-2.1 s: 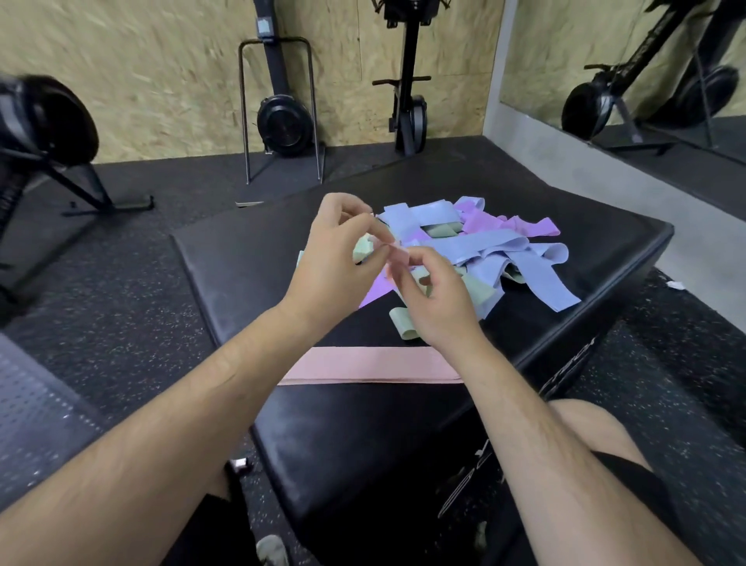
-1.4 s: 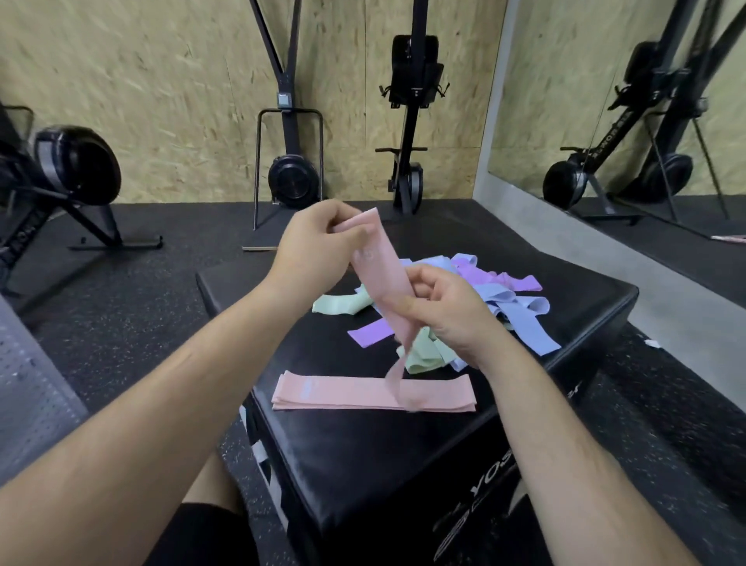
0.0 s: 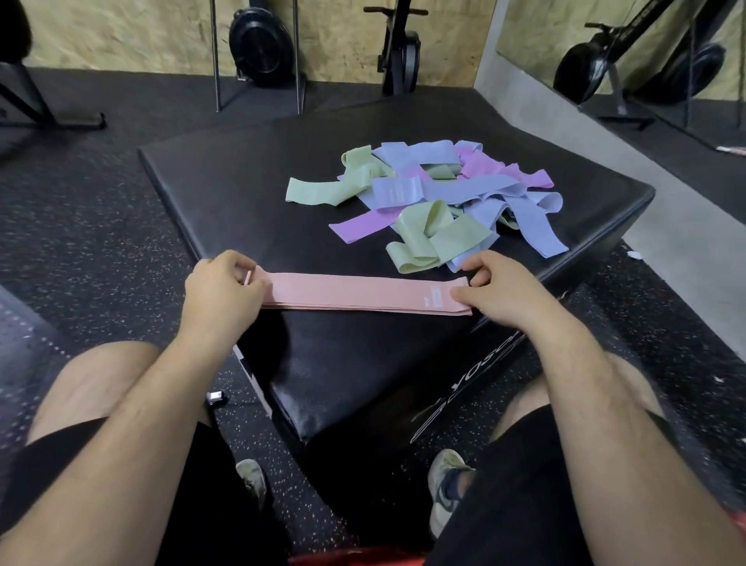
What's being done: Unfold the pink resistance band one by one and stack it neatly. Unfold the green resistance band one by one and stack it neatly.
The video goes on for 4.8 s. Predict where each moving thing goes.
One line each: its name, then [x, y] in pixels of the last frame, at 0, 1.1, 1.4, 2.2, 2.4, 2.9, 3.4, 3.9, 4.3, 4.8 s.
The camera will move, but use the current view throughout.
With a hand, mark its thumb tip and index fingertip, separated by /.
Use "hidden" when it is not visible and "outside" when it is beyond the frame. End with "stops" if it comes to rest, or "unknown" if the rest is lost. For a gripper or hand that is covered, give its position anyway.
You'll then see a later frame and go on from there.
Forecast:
pink resistance band: [364, 291] [361, 296] [343, 280] [260, 173] [255, 174] stops
stack of pink resistance bands: [364, 307] [352, 277] [344, 276] [272, 193] [266, 195] [264, 195] hidden hidden hidden hidden
green resistance band: [431, 236] [431, 236] [431, 236] [431, 236] [431, 236] [431, 236] [431, 236] [430, 220] [426, 229] [391, 245]
left hand: [263, 269]/[261, 271] [253, 294]/[259, 281] [232, 275]/[234, 265] [181, 175]/[164, 175] [173, 170]/[167, 180] [188, 183]/[191, 190] [335, 200]/[334, 204] [414, 263]/[407, 249] [400, 263]/[393, 245] [351, 208]/[355, 234]
right hand: [455, 291]/[462, 271] [456, 303]/[462, 289] [444, 283]/[447, 269] [336, 156]/[340, 145] [328, 161]/[334, 148] [318, 161]/[325, 175] [356, 229]/[354, 223] [431, 255]/[424, 241] [418, 258]/[423, 234] [397, 226]/[390, 224]

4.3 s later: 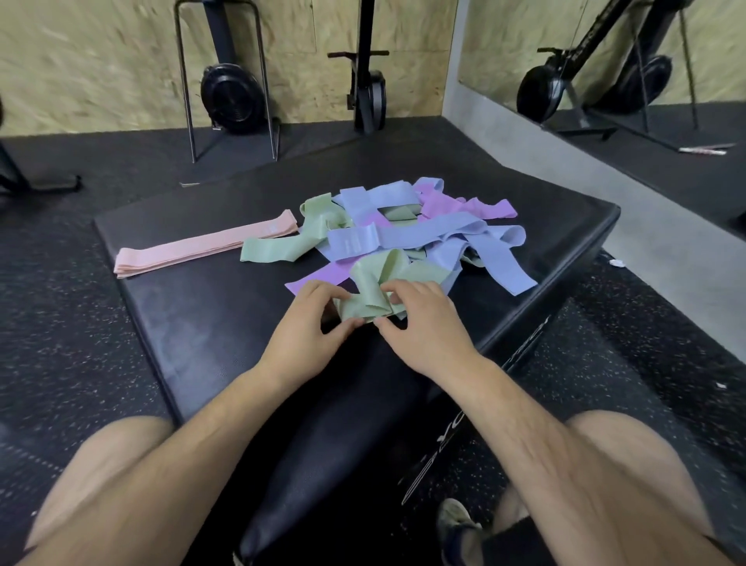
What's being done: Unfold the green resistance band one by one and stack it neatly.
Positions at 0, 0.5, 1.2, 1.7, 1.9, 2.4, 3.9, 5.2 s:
green resistance band: [382, 284] [339, 311] [306, 311] [295, 310] [263, 302] [257, 328] [257, 329] [287, 332]
left hand: [359, 321]/[351, 303] [290, 278]/[303, 300] [285, 289]/[285, 277] [255, 292]/[281, 288] [237, 282]/[260, 296] [233, 289]/[228, 283] [194, 268]/[193, 280] [188, 320]/[190, 314]
right hand: [378, 315]/[381, 288] [346, 289]/[339, 287] [304, 316]/[309, 297] [279, 296]/[281, 271] [265, 308]/[266, 281] [253, 307]/[268, 277] [309, 361]/[317, 362] [391, 312]/[392, 294]

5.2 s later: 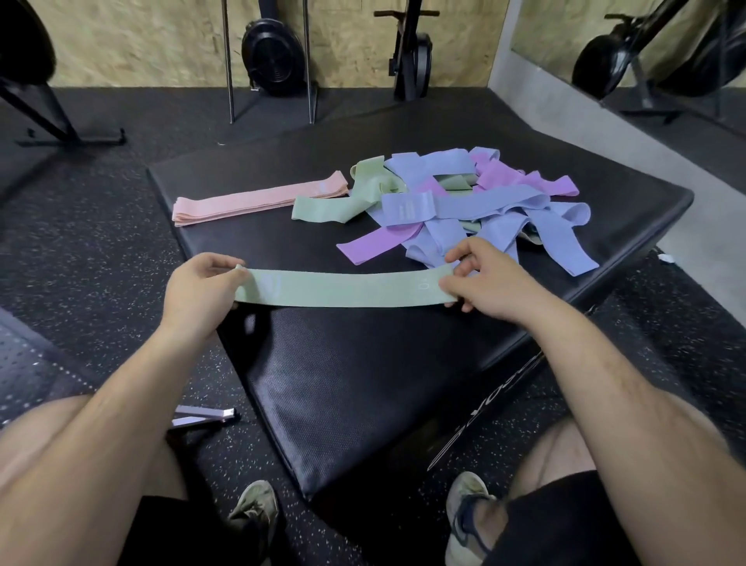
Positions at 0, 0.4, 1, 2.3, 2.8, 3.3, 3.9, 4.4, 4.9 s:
green resistance band: [346, 289] [328, 291] [325, 289] [316, 289] [316, 289] [316, 289] [316, 289] [316, 289] hidden
green resistance band: [344, 208] [344, 208] [344, 208] [348, 204] [338, 221] [325, 244] [293, 225] [328, 274] [333, 288]
left hand: [245, 270]/[247, 265] [230, 275]/[228, 269] [245, 268]/[251, 267] [323, 242]/[335, 231] [307, 250]/[304, 232] [282, 254]/[303, 236] [218, 223]/[229, 203] [241, 267]/[240, 263] [248, 282]/[241, 276]
right hand: [446, 281]/[448, 263] [430, 274]/[429, 273] [405, 262]/[401, 266] [354, 239]/[353, 226] [322, 275]/[320, 267] [311, 250]/[293, 232] [369, 229]/[370, 233] [422, 259]/[423, 253] [431, 268]/[430, 252]

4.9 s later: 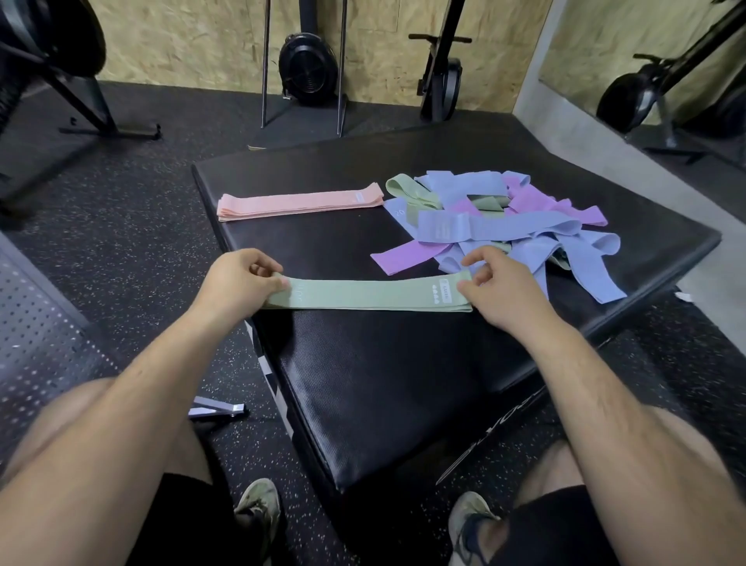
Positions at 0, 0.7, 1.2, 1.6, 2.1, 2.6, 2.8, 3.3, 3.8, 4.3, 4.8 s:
green resistance band: hidden [416, 211] [416, 211] [416, 211] [435, 200] [453, 172] [466, 143] [495, 84] [506, 102] [394, 303] [373, 305]
left hand: [287, 279]/[281, 273] [274, 280]/[272, 277] [312, 259]/[308, 266] [398, 226]/[406, 223] [437, 209]/[436, 209] [442, 161]/[458, 154] [450, 129]/[467, 119] [478, 31]/[506, 14] [490, 1]/outside [365, 222]/[361, 189] [273, 267]/[265, 247]
right hand: [463, 283]/[464, 267] [454, 288]/[453, 292] [430, 258]/[432, 271] [433, 220]/[428, 216] [446, 223]/[449, 226] [466, 203]/[458, 206] [473, 194]/[468, 181] [497, 189]/[502, 171] [502, 105]/[516, 71] [379, 293]/[374, 280] [455, 325]/[445, 310]

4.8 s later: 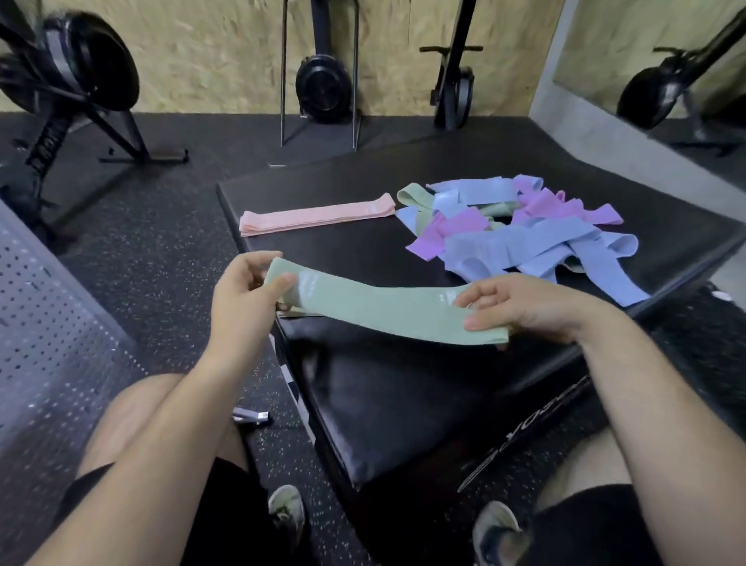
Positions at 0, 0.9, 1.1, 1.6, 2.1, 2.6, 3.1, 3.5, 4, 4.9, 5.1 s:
green resistance band: [385, 310] [385, 301] [383, 300] [395, 300] stops
green resistance band: [423, 216] [423, 216] [423, 216] [423, 216] [423, 216] [430, 210] [437, 203] [455, 200] [454, 176] [450, 214] [425, 253]
purple resistance band: [448, 231] [448, 231] [448, 231] [448, 231] [448, 231] [448, 231] [437, 232] [460, 214] [487, 212] [527, 217] [527, 217]
left hand: [290, 278]/[282, 259] [296, 287]/[294, 281] [295, 288]/[292, 281] [330, 304]/[330, 307] [402, 272]/[408, 262] [423, 219]/[422, 216] [434, 199]/[440, 208] [437, 174]/[448, 179] [417, 131]/[434, 133] [455, 53]/[446, 68] [421, 94]/[405, 118]
right hand: [466, 329]/[456, 314] [467, 293]/[469, 288] [467, 293]/[467, 295] [458, 307]/[457, 300] [441, 265]/[437, 256] [436, 236]/[429, 224] [444, 236]/[447, 226] [492, 212]/[489, 215] [484, 208]/[505, 212] [432, 97]/[427, 110] [413, 146]/[410, 146]

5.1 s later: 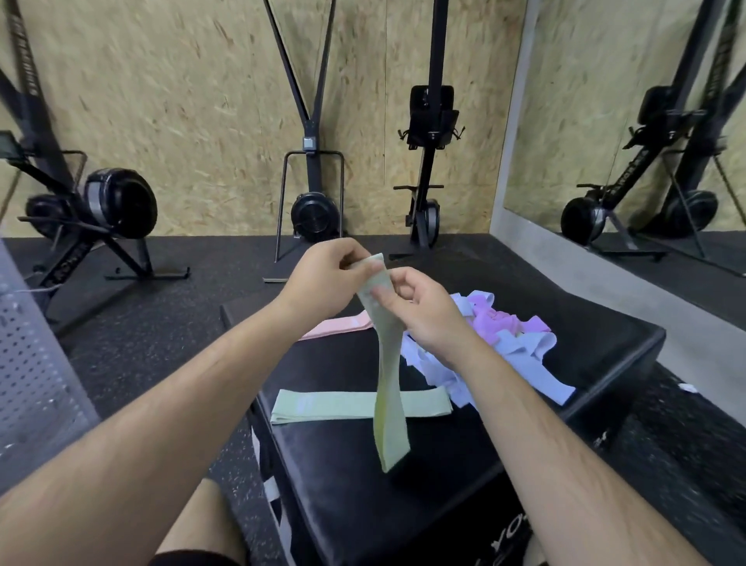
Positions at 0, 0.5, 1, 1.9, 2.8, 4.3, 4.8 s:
green resistance band: [388, 362] [366, 405] [358, 399] [363, 401] [369, 399] stops
green resistance band: hidden [426, 333] [426, 333] [426, 333] [426, 333] [425, 322] [366, 338]
left hand: [378, 260]/[369, 274] [288, 352]/[291, 366] [282, 378]/[279, 386] [295, 414]/[284, 395] [307, 412]/[302, 394] [410, 315]/[411, 322] [361, 341]/[356, 333]
right hand: [375, 290]/[374, 289] [418, 430]/[418, 412] [434, 386]/[433, 370] [442, 413]/[438, 393] [438, 391]/[433, 385] [430, 340]/[422, 341] [387, 354]/[378, 344]

